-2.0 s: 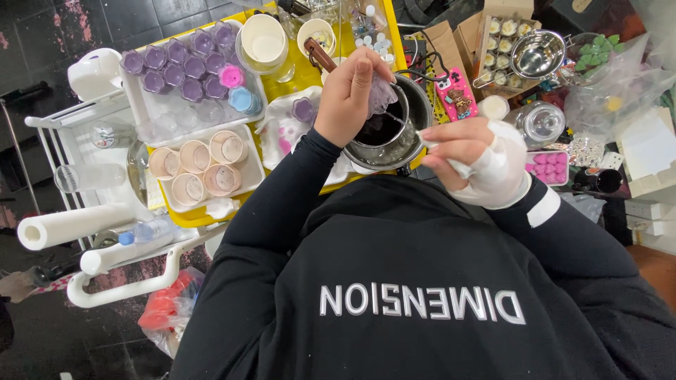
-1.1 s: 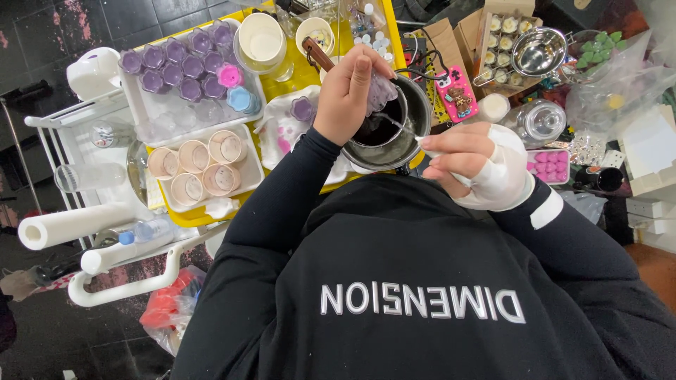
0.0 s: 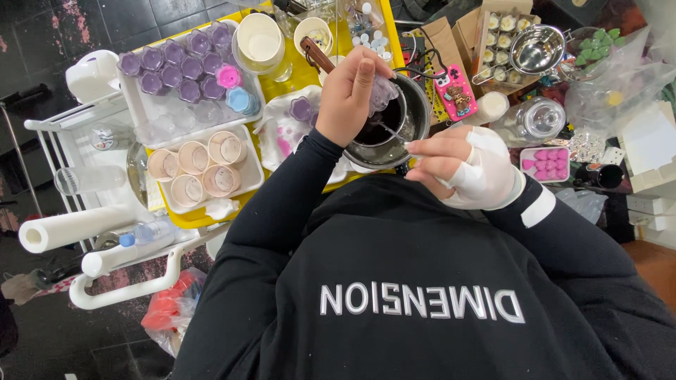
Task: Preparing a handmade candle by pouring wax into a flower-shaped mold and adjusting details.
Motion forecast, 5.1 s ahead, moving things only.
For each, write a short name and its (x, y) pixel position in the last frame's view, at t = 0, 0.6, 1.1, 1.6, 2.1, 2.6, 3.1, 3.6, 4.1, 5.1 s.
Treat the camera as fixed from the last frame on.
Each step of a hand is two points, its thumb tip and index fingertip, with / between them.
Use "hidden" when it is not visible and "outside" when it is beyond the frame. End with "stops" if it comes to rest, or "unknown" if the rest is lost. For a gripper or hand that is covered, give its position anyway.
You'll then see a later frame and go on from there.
translucent purple flower mold: (382, 92) (342, 98) (330, 109) (350, 102) (365, 86) (377, 102) (375, 103) (374, 99) (378, 93) (382, 98)
white-handled metal spoon: (412, 147) (419, 121) (432, 114) (441, 114) (471, 92) (416, 138) (413, 136) (411, 133) (408, 131) (414, 145)
left hand: (368, 61)/(382, 74) (311, 84)/(331, 75) (304, 81)/(339, 76) (322, 77)/(351, 71) (345, 65)/(356, 58) (347, 69)/(377, 76) (342, 72)/(373, 78) (346, 71)/(370, 76) (358, 68)/(375, 74) (362, 70)/(380, 76)
right hand: (408, 170)/(422, 164) (417, 136)/(427, 123) (436, 123)/(447, 114) (455, 114)/(465, 106) (521, 70)/(524, 77) (410, 174)/(431, 162) (407, 175)/(429, 162) (407, 171)/(426, 160) (399, 173)/(419, 160) (410, 190)/(428, 178)

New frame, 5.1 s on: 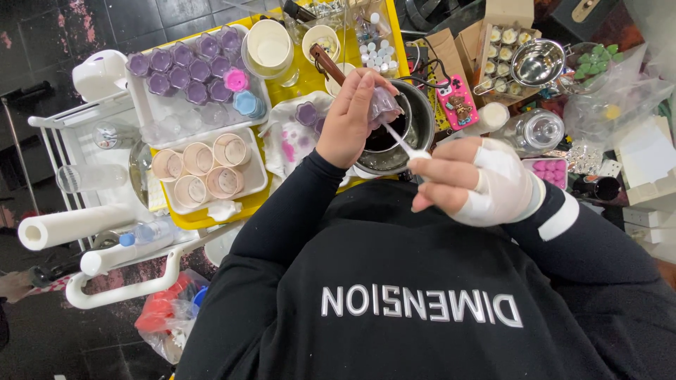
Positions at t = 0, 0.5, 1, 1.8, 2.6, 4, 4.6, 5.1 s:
translucent purple flower mold: (383, 106) (384, 104) (387, 106) (384, 98) (348, 104) (379, 111) (376, 107) (382, 100)
white-handled metal spoon: (415, 154) (416, 141) (415, 149) (419, 159) (432, 115) (429, 141) (408, 155) (415, 151)
left hand: (365, 78)/(382, 84) (371, 81)/(383, 85) (378, 84)/(386, 86) (376, 76)/(389, 74) (325, 85)/(347, 80) (349, 80)/(381, 82) (347, 77)/(378, 89) (362, 69)/(389, 83)
right hand: (410, 198)/(429, 187) (410, 180)/(430, 171) (409, 189)/(426, 177) (411, 193)/(426, 182) (434, 123)/(447, 110) (432, 163)/(455, 158) (405, 197)/(416, 181) (411, 193)/(427, 177)

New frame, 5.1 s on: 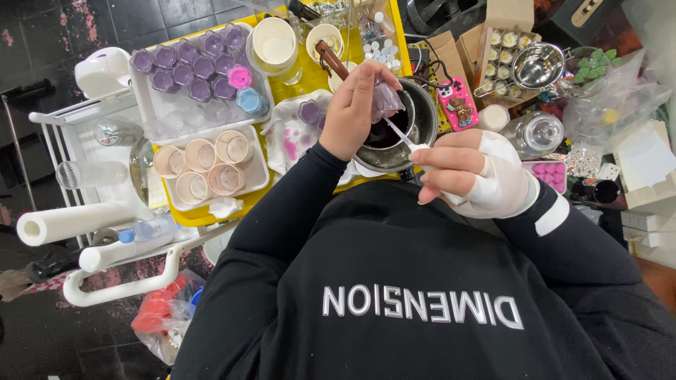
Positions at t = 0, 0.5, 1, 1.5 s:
translucent purple flower mold: (384, 100) (388, 93) (372, 97) (360, 97)
white-handled metal spoon: (417, 150) (423, 153) (437, 143) (457, 130)
left hand: (365, 69)/(391, 83) (376, 63)/(393, 78) (347, 69)/(374, 80) (335, 71)/(361, 79)
right hand: (413, 192)/(429, 175) (419, 187)/(433, 171) (447, 154)/(456, 150) (494, 121)/(497, 120)

